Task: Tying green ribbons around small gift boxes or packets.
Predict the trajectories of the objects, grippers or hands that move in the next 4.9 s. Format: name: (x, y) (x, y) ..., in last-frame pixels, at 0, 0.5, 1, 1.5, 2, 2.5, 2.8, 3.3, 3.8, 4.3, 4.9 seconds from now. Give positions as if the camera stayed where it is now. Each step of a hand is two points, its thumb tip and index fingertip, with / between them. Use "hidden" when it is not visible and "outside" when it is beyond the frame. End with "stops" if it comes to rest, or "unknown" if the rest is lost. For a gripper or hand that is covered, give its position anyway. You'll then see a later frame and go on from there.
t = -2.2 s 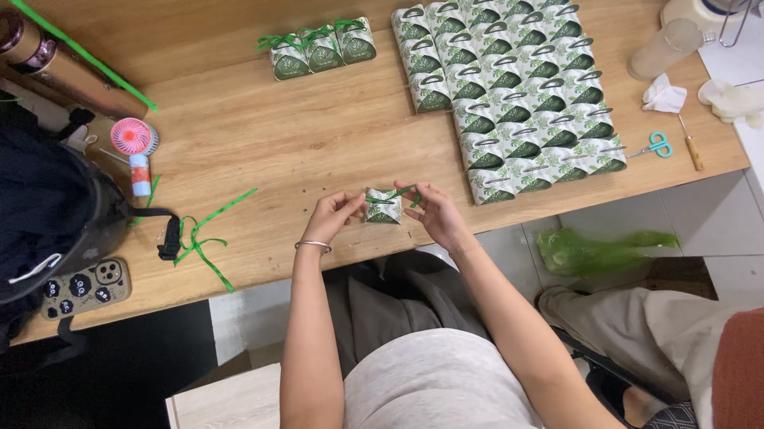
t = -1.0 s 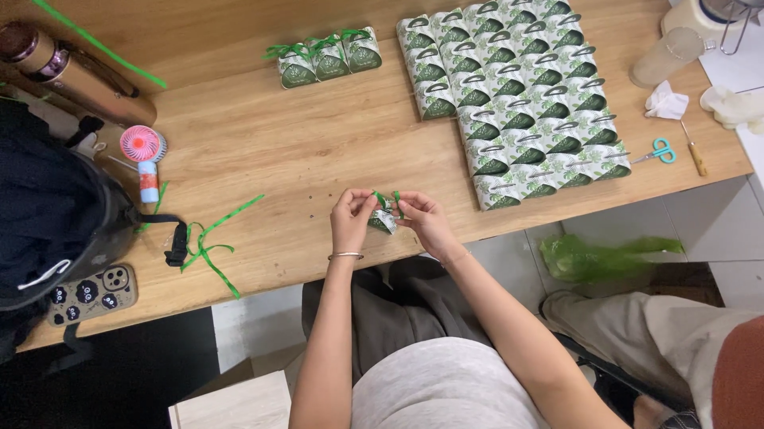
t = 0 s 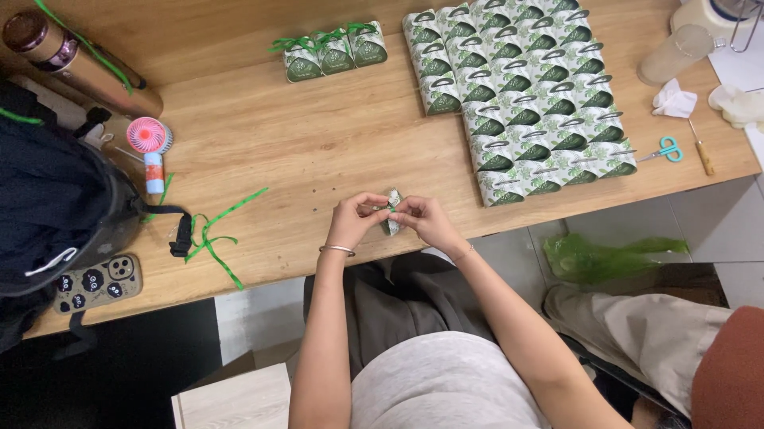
right hand: (392, 217)/(393, 216) (391, 221)/(388, 219) (397, 210)/(391, 210) (397, 207)/(392, 205) (398, 206)/(394, 209) (398, 199)/(394, 204) (396, 199)/(395, 203) (396, 200)/(393, 200) (394, 211)/(392, 203) (407, 197)/(410, 192) (403, 210)/(405, 214)

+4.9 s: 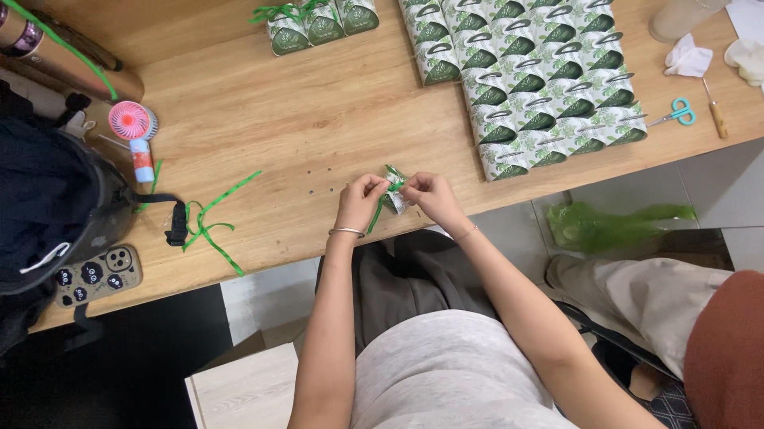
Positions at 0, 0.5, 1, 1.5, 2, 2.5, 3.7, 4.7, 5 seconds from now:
green ribbon: (393, 185) (395, 186) (394, 186) (395, 184) (407, 192) (408, 182) (385, 184) (396, 186) (395, 186)
left hand: (385, 184)/(383, 185) (368, 177)/(365, 179) (363, 174)/(360, 178) (383, 181)/(371, 160) (408, 196)/(397, 187) (401, 192)/(397, 188) (370, 185)/(370, 181) (382, 180)/(381, 178) (381, 176)/(382, 176)
right hand: (404, 188)/(406, 193) (420, 188)/(429, 196) (418, 188)/(428, 194) (418, 179)/(418, 191) (424, 183)/(420, 174) (418, 194)/(414, 188) (394, 191)/(394, 185) (420, 185)/(414, 180) (412, 175)/(412, 171)

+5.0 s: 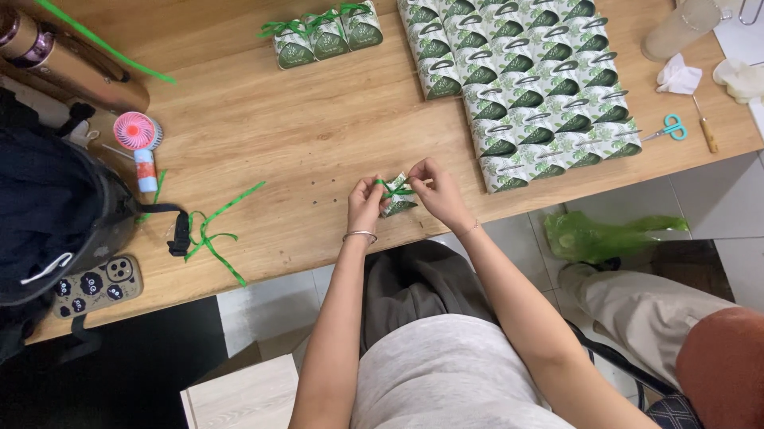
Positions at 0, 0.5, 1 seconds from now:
right hand: (411, 180)/(412, 176) (409, 178)/(409, 171) (390, 195)/(392, 189)

